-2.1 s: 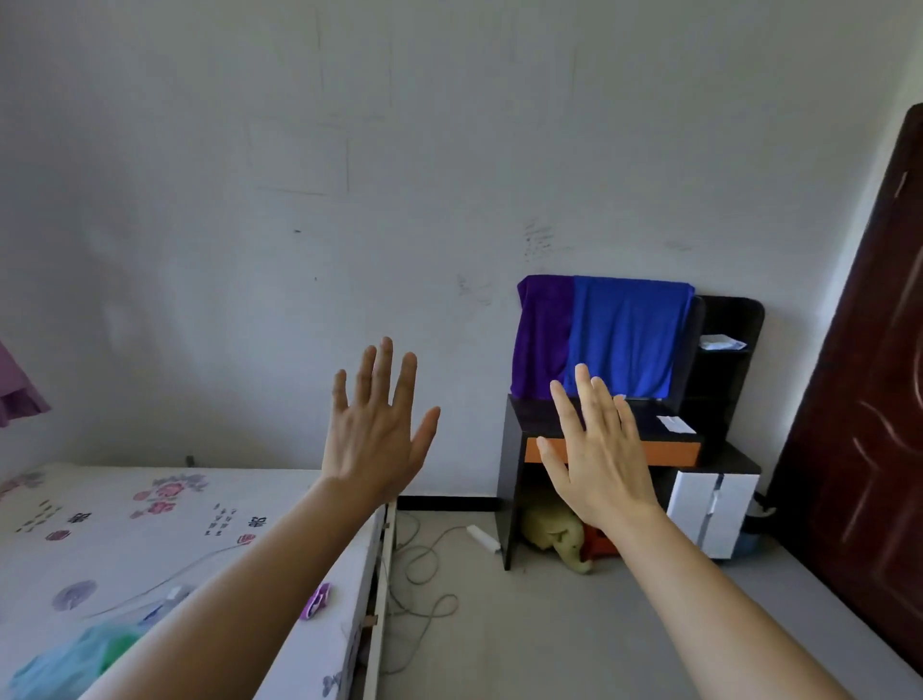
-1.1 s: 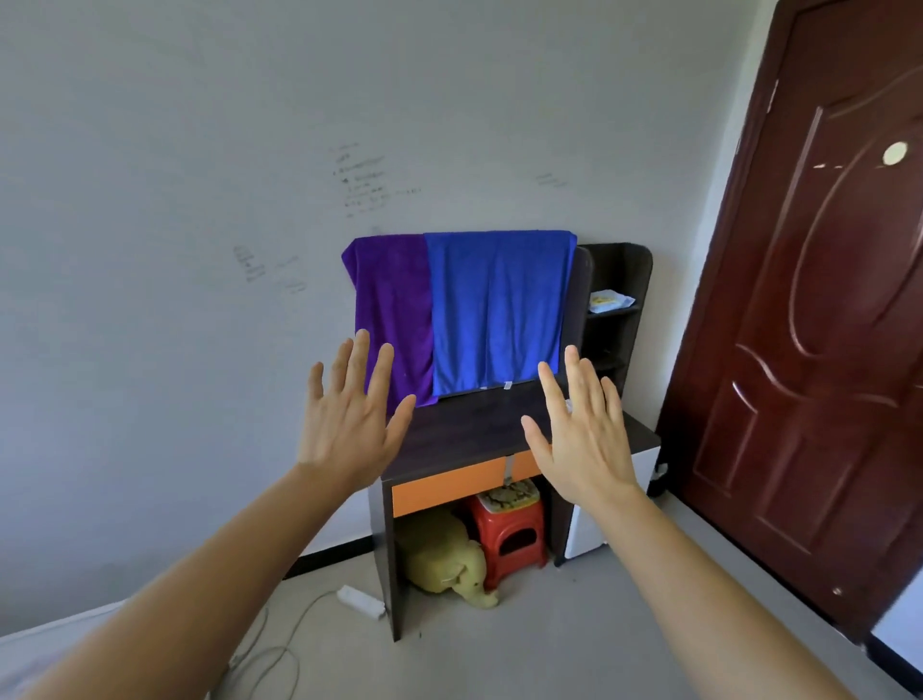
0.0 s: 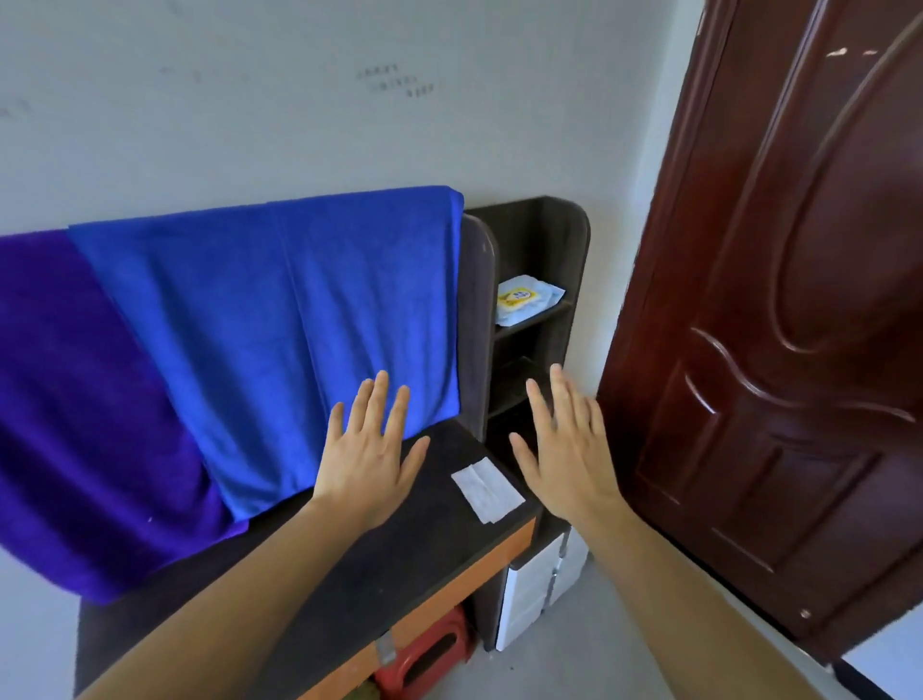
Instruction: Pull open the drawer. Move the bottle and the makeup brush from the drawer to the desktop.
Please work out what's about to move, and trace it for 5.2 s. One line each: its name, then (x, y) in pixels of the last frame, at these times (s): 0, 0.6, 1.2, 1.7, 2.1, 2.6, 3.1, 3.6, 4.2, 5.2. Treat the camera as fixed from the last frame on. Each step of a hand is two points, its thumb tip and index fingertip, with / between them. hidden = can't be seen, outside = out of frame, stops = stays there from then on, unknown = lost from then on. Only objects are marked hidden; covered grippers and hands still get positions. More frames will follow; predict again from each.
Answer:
orange-fronted drawer: (418, 618) (418, 618) (418, 618) (418, 618) (390, 642) (391, 645) (392, 655) (403, 687) outside outside
left hand: (421, 440)/(397, 400) (373, 522)/(339, 509) (405, 682)/(366, 667) outside/(349, 668) outside/(345, 662) outside/(325, 686) outside/(325, 688) outside outside (386, 698)/(357, 690)
right hand: (518, 434)/(538, 383) (458, 490)/(462, 454) (462, 648)/(462, 612) (417, 655)/(429, 633) (394, 658)/(409, 636) (389, 666)/(404, 649) (390, 687)/(405, 669) outside/(444, 681) outside (504, 630)/(509, 606)

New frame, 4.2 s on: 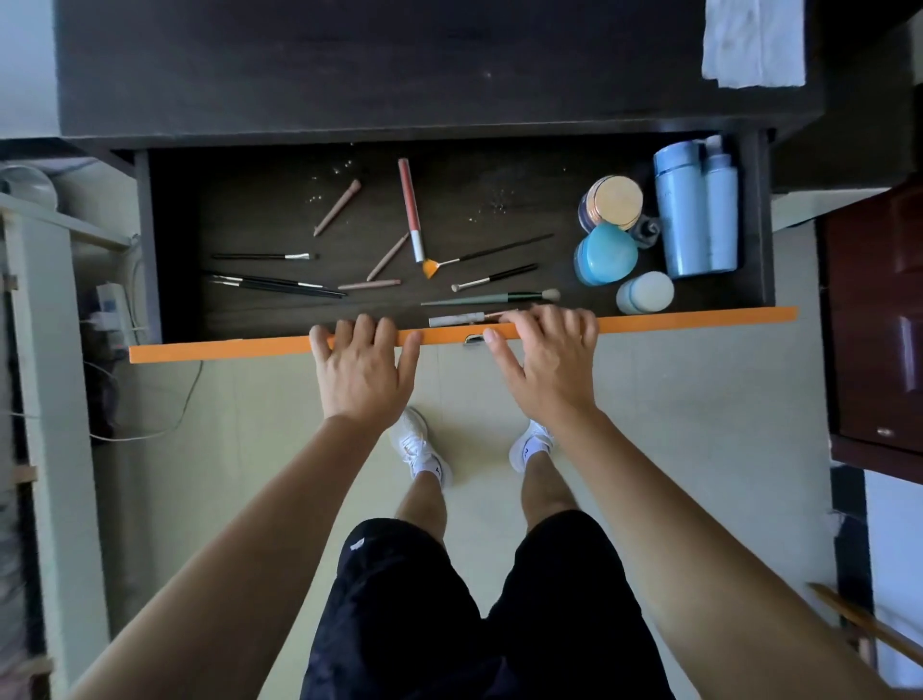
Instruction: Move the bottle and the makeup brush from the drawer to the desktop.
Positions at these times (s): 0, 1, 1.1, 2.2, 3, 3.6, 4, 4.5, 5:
orange-fronted drawer: (461, 253) (474, 268) stops
tall blue capped bottle: (682, 208) (682, 208) (682, 208) (647, 240) (687, 101) outside outside outside outside
teal oval bottle: (606, 255) (606, 255) (606, 255) (612, 281) (603, 86) outside outside outside outside
round jar with shiny lid: (613, 203) (613, 203) (613, 203) (613, 203) (613, 203) (613, 203) (613, 203) (613, 203) (615, 225)
left hand: (405, 334)/(379, 355) (428, 192)/(394, 163) (452, 180)/(414, 151) (639, 303)/(586, 256) (636, 108)/(582, 45) outside outside outside (621, 264)/(601, 196)
right hand: (498, 330)/(512, 323) (645, 228)/(670, 207) (651, 227)/(672, 204) (688, 223)/(712, 191) (732, 50)/outside outside outside outside (674, 234)/(722, 191)

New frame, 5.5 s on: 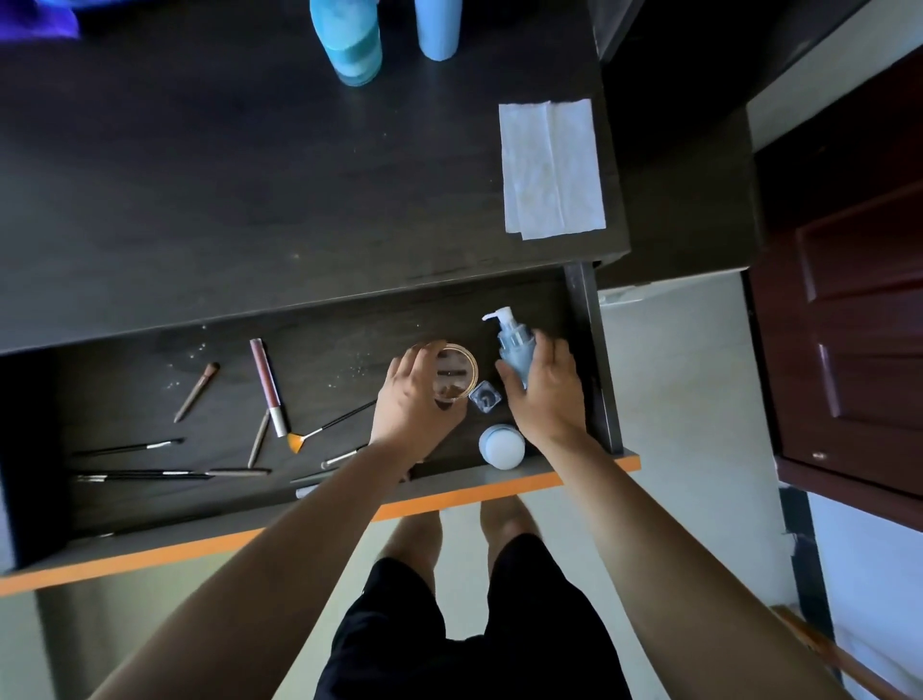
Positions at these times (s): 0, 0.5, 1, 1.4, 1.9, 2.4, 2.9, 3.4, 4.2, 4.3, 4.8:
blue pump bottle: (516, 351) (517, 157) (436, 25) (412, 20) (411, 33) stops
round jar with shiny lid: (450, 372) (381, 205) (307, 122) (295, 68) stops
small square glass bottle: (485, 395) (485, 395) (485, 395) (485, 395) (485, 395) (485, 395) (484, 393) (347, 195) (323, 144) stops
small white jar: (502, 446) (502, 446) (502, 446) (502, 446) (502, 446) (510, 434) (544, 392) (461, 179) (410, 134) stops
left hand: (463, 398)/(442, 346) (415, 232)/(349, 163) (339, 128)/(268, 91) (327, 89)/(254, 40) (362, 289)/(339, 253) (441, 441)/(434, 401) (490, 407)/(477, 378) (370, 203)/(329, 178) (300, 230)/(270, 208) (286, 305)/(259, 279) (213, 458)/(172, 418)
right hand: (500, 362)/(533, 335) (487, 161)/(540, 110) (411, 26)/outside (398, 55)/outside (465, 250)/(499, 196) (489, 447)/(522, 411) (527, 409)/(549, 368) (437, 205)/(476, 127) (397, 195)/(442, 111) (403, 239)/(437, 177) (319, 418)/(322, 377)

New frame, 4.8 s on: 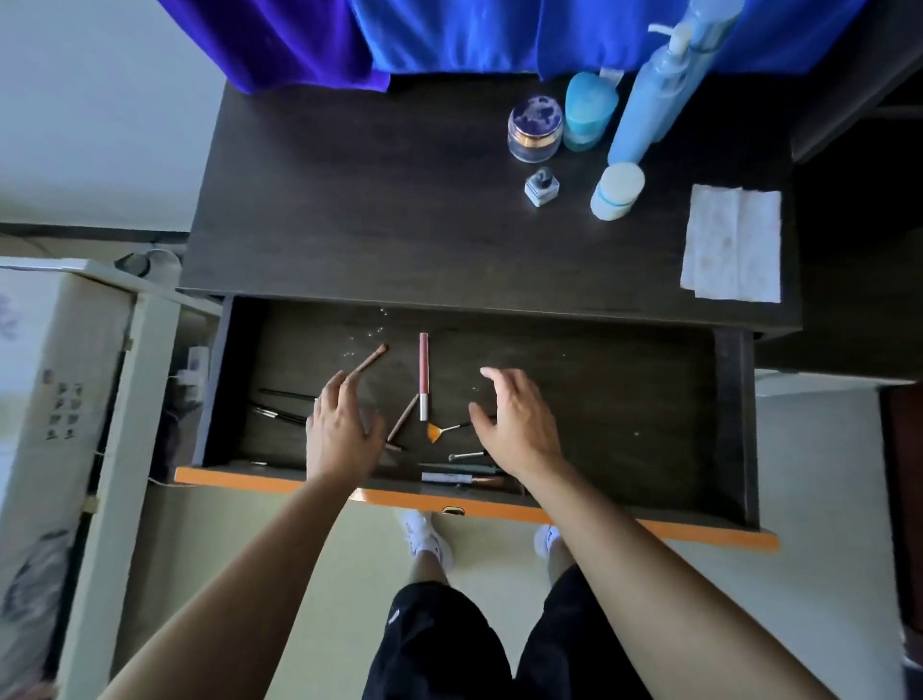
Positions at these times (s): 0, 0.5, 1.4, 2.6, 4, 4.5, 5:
bunch of thin black brushes: (281, 416) (323, 426) (346, 393) (416, 166) (410, 190) stops
pink lip gloss tube and pencil: (424, 375) (412, 373) (396, 384) (469, 141) (466, 176) stops
short beige makeup pencil: (402, 417) (402, 417) (402, 417) (402, 417) (408, 424) (416, 422) (413, 377)
orange fan brush and small black brush: (454, 429) (454, 429) (454, 429) (454, 429) (468, 445) (476, 450) (479, 388)
left hand: (377, 418)/(356, 375) (326, 449)/(321, 388) (336, 403)/(334, 405) (416, 151)/(409, 153) (404, 434)/(415, 412) (405, 433)/(410, 413) (404, 392)/(404, 377)
right hand: (473, 407)/(483, 373) (389, 410)/(431, 377) (397, 410)/(406, 411) (458, 160)/(479, 171) (481, 459)/(485, 434) (480, 458)/(488, 445) (480, 406)/(491, 401)

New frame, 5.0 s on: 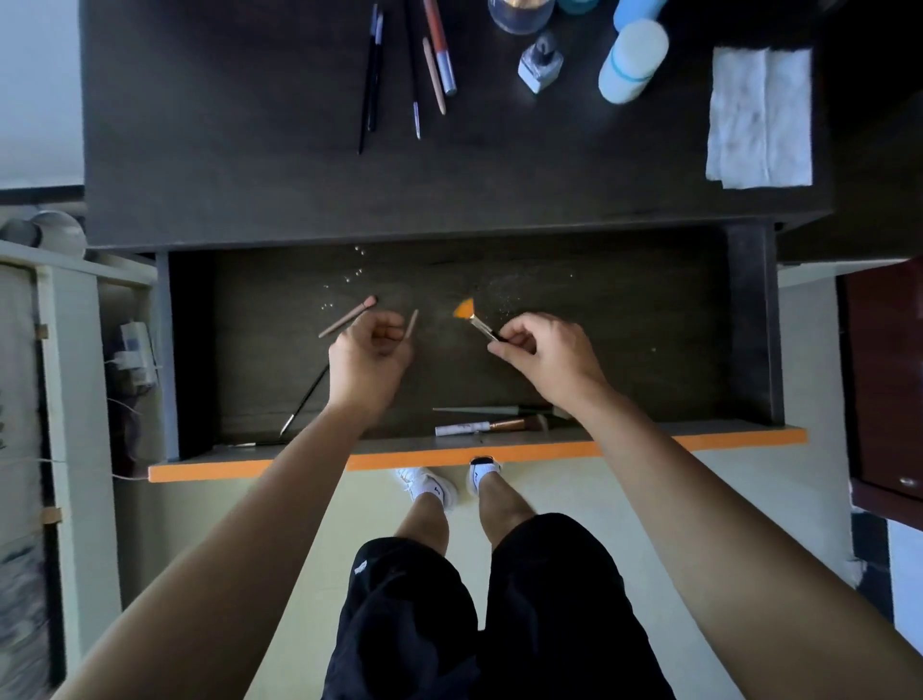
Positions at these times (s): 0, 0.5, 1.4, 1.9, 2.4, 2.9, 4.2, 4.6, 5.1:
short beige makeup pencil: (411, 325) (333, 101) (344, 125) stops
orange fan brush and small black brush: (487, 328) (480, 92) (479, 111) stops
small pink makeup brush: (348, 316) (348, 316) (348, 316) (392, 375) (401, 384) (400, 363) (417, 142) stops
white and green makeup brushes: (498, 419) (498, 419) (498, 419) (471, 429) (473, 436) (472, 393) (505, 120) stops
pair of fine black liner brushes: (304, 400) (304, 400) (304, 400) (304, 400) (304, 400) (304, 400) (304, 400) (325, 432) (333, 449)
left hand: (404, 344)/(402, 327) (335, 92)/(320, 102) (359, 348)/(337, 320) (375, 391)/(378, 374) (387, 409)/(389, 390) (387, 388)/(392, 370) (273, 284)/(270, 266) (286, 445)/(285, 429) (300, 455)/(313, 448)
right hand: (493, 347)/(502, 340) (471, 98)/(483, 97) (463, 351)/(466, 344) (479, 429)/(484, 418) (485, 438)/(487, 428) (480, 401)/(478, 391) (405, 283)/(399, 254) (357, 432)/(348, 412) (374, 439)/(351, 437)

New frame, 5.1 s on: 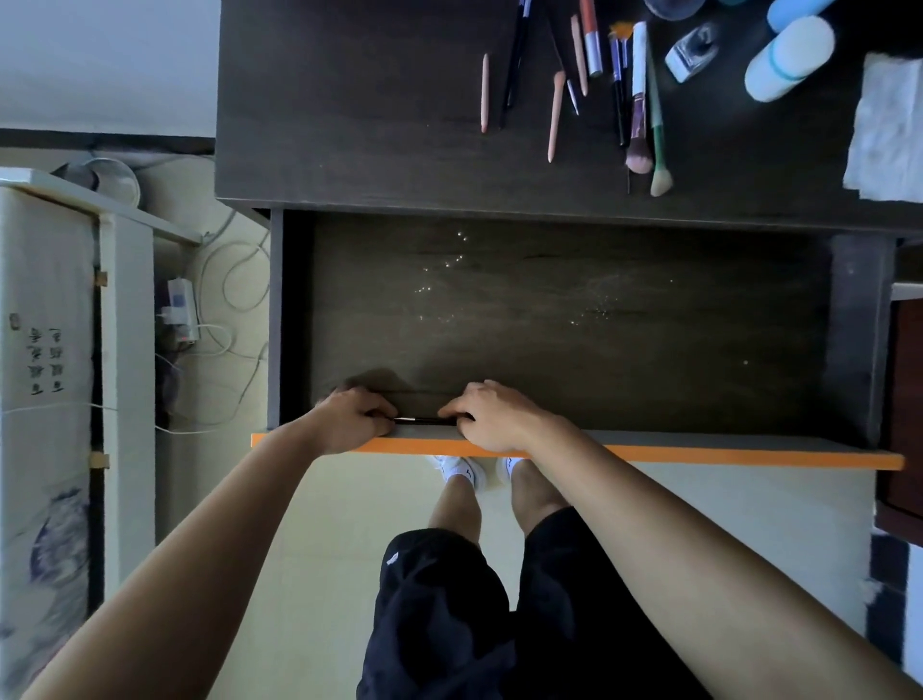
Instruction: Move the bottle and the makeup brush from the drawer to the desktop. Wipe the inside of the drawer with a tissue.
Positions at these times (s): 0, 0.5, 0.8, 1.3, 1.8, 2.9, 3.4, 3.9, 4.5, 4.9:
pair of fine black liner brushes: (418, 420) (422, 428) (431, 435) (469, 382) (584, 99) (567, 91) stops
white folded tissue: (887, 128) (887, 128) (887, 128) (887, 128) (887, 128) (887, 128) (887, 128) (896, 110) (756, 341) (719, 331)
left hand: (390, 423)/(398, 418) (395, 424)/(405, 430) (409, 428)/(412, 438) (425, 364)/(430, 369) (452, 159)/(429, 111) (525, 153)/(514, 79) (753, 194)/(750, 125) (768, 241)/(751, 159) (701, 379)/(670, 329) (665, 388)/(653, 339)
right hand: (464, 414)/(437, 411) (452, 424)/(443, 435) (449, 446)/(447, 434) (494, 386)/(496, 380) (596, 147)/(595, 160) (668, 154)/(741, 76) (853, 193)/(909, 138) (887, 148)/(883, 127) (746, 376)/(743, 349) (711, 368)/(721, 319)

